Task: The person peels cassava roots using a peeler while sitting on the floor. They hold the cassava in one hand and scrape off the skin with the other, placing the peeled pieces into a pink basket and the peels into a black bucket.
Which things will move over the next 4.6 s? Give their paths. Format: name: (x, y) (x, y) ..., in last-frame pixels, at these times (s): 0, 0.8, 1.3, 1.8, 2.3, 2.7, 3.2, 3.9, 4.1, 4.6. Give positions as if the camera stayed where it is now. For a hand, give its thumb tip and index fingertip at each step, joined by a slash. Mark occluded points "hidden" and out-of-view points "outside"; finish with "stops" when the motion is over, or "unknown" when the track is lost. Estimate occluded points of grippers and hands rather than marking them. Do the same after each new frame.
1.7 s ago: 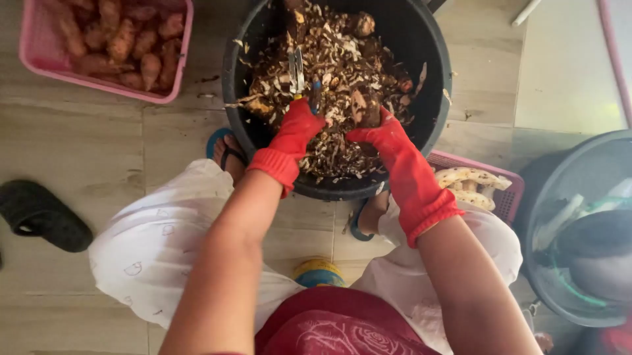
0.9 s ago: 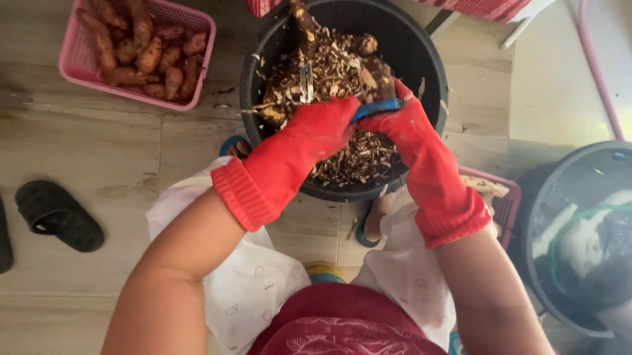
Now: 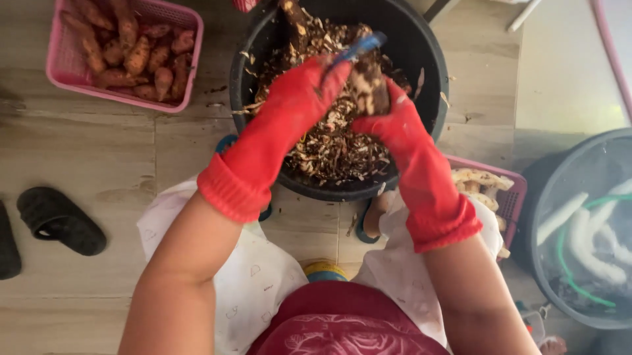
blue peeler: (348, 55) (350, 65) (355, 74) (349, 68) (335, 56) (358, 92) (344, 59) (336, 59) (343, 95) (345, 116)
short cassava root: (369, 87) (367, 89) (374, 87) (366, 90) (361, 92) (375, 76) (354, 98) (352, 99) (359, 100) (358, 97)
left hand: (332, 63)/(343, 62) (346, 88)/(353, 66) (351, 95)/(354, 52) (344, 92)/(347, 53) (331, 78)/(342, 68) (351, 107)/(355, 77) (343, 69)/(346, 60) (332, 73)/(341, 76) (340, 109)/(338, 62) (342, 129)/(336, 78)
right hand: (358, 129)/(368, 77) (355, 129)/(359, 76) (363, 127)/(361, 81) (354, 131)/(362, 71) (355, 133)/(358, 68) (341, 118)/(362, 79) (347, 138)/(349, 92) (351, 142)/(350, 100) (355, 143)/(347, 96) (343, 140)/(356, 97)

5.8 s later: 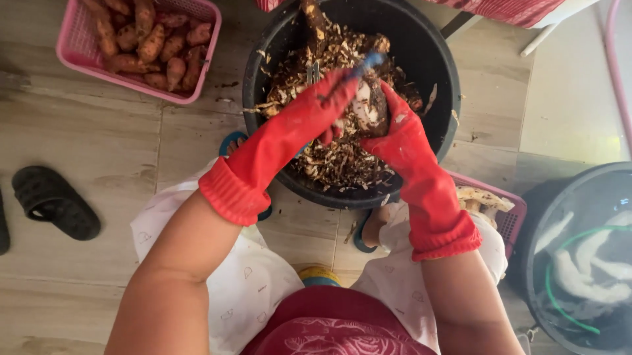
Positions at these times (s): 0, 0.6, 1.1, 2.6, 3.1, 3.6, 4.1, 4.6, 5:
blue peeler: (357, 73) (365, 98) (362, 107) (369, 107) (352, 52) (356, 83) (361, 104) (362, 107) (349, 63)
short cassava root: (370, 106) (372, 96) (369, 98) (377, 91) (351, 110) (359, 107) (365, 95) (366, 96) (360, 102)
left hand: (358, 75)/(359, 73) (356, 117)/(361, 61) (353, 97)/(367, 92) (356, 125)/(358, 74) (348, 67)/(348, 71) (356, 95)/(354, 75) (356, 117)/(345, 69) (360, 119)/(344, 71) (351, 69)/(354, 83)
right hand: (356, 143)/(375, 85) (362, 134)/(365, 99) (354, 142)/(370, 100) (359, 129)/(369, 97) (348, 150)/(351, 105) (351, 142)/(361, 98) (358, 132)/(364, 98) (360, 121)/(369, 93) (353, 140)/(365, 95)

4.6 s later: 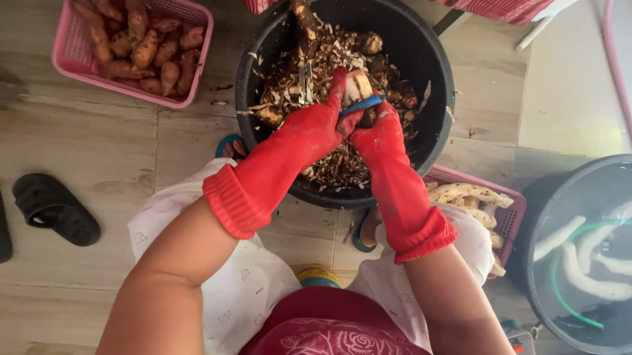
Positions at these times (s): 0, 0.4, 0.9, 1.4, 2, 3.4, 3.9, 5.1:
blue peeler: (355, 107) (340, 63) (351, 93) (349, 85) (310, 88) (353, 80) (365, 99) (362, 101)
short cassava root: (359, 96) (354, 103) (360, 96) (361, 91) (364, 87) (364, 117) (367, 107) (375, 105)
left hand: (353, 119)/(337, 71) (342, 69)/(346, 83) (343, 111)/(339, 59) (347, 103)/(341, 62) (326, 67)/(333, 81) (355, 91)/(345, 67) (355, 109)/(344, 67) (353, 115)/(347, 76)
right hand: (354, 121)/(362, 93) (347, 140)/(358, 95) (350, 131)/(363, 89) (353, 129)/(363, 84) (384, 93)/(364, 65) (400, 101)/(367, 91) (391, 90)/(364, 89) (398, 86)/(373, 98)

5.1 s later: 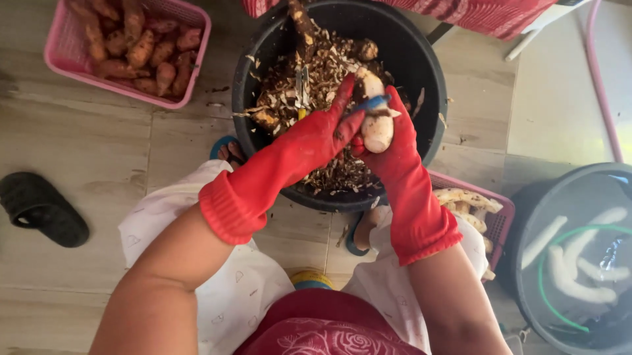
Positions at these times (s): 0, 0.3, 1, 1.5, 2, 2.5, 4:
blue peeler: (363, 106) (356, 65) (355, 67) (359, 76) (327, 97) (352, 86) (356, 117)
short cassava root: (374, 111) (370, 116) (373, 115) (378, 114) (365, 113) (362, 129) (362, 121)
left hand: (354, 119)/(349, 81) (347, 82)/(346, 81) (347, 79)/(348, 85) (349, 93)/(346, 86) (335, 61)/(353, 91) (349, 93)/(346, 74) (346, 124)/(340, 122)
right hand: (397, 94)/(372, 105) (394, 91)/(361, 117) (389, 95)/(360, 106) (388, 97)/(365, 110) (379, 102)/(352, 105) (373, 101)/(356, 121) (378, 96)/(361, 113)

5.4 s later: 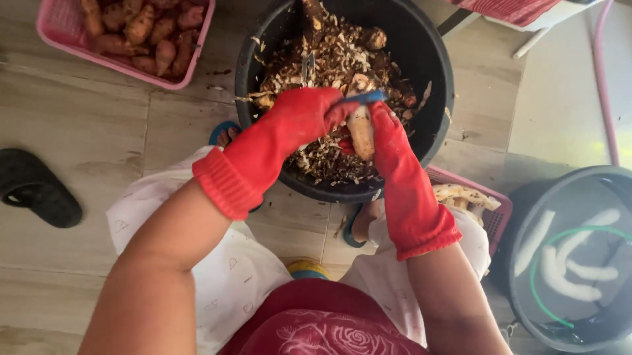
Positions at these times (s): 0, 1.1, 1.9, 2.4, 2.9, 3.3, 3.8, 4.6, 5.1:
blue peeler: (357, 100) (370, 123) (352, 144) (336, 119) (327, 109) (351, 154) (345, 139) (340, 144) (347, 152)
short cassava root: (360, 118) (376, 125) (357, 154) (345, 161) (350, 159) (354, 156) (350, 160) (349, 162) (353, 155)
left hand: (346, 106)/(335, 112) (352, 130)/(353, 121) (340, 155)/(337, 140) (330, 136)/(328, 133) (325, 125)/(324, 133) (342, 165)/(336, 152) (340, 151)/(333, 148) (329, 159)/(326, 153) (337, 161)/(331, 155)
right hand: (372, 97)/(353, 108) (399, 99)/(370, 119) (371, 136)/(354, 146) (358, 137)/(339, 157) (363, 133)/(339, 154) (368, 136)/(352, 143) (364, 140)/(347, 148) (367, 142)/(340, 161) (367, 131)/(347, 143)

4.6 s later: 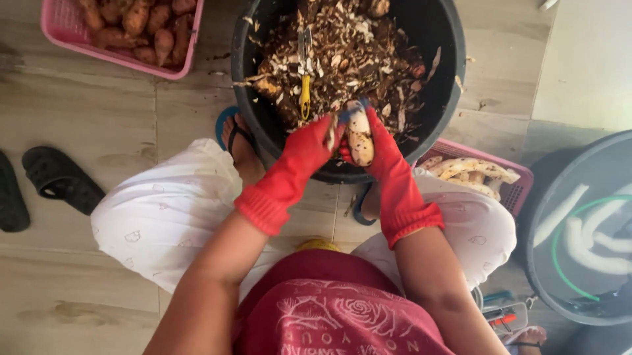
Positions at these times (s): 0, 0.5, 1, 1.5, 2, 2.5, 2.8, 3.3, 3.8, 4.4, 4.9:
blue peeler: (347, 114) (354, 123) (341, 88) (339, 90) (332, 89) (325, 93) (320, 99) (353, 126) (355, 136) (351, 125) (325, 90)
short cassava root: (359, 133) (363, 125) (359, 126) (358, 122) (351, 115) (348, 117) (352, 115) (363, 118) stops
left hand: (335, 131)/(333, 125) (343, 133)/(338, 127) (336, 114)/(334, 113) (337, 104)/(331, 102) (327, 108)/(320, 102) (323, 110)/(317, 105) (320, 109)/(311, 107) (336, 141)/(341, 123) (342, 147)/(343, 128) (342, 140)/(339, 126) (326, 118)/(322, 113)
right hand: (378, 109)/(350, 132) (375, 97)/(356, 112) (381, 107)/(355, 115) (345, 136)/(355, 113) (331, 139)/(346, 107) (337, 141)/(350, 108) (342, 132)/(355, 105) (380, 95)/(358, 101) (384, 92)/(361, 101) (380, 90)/(359, 97) (375, 99)/(361, 101)

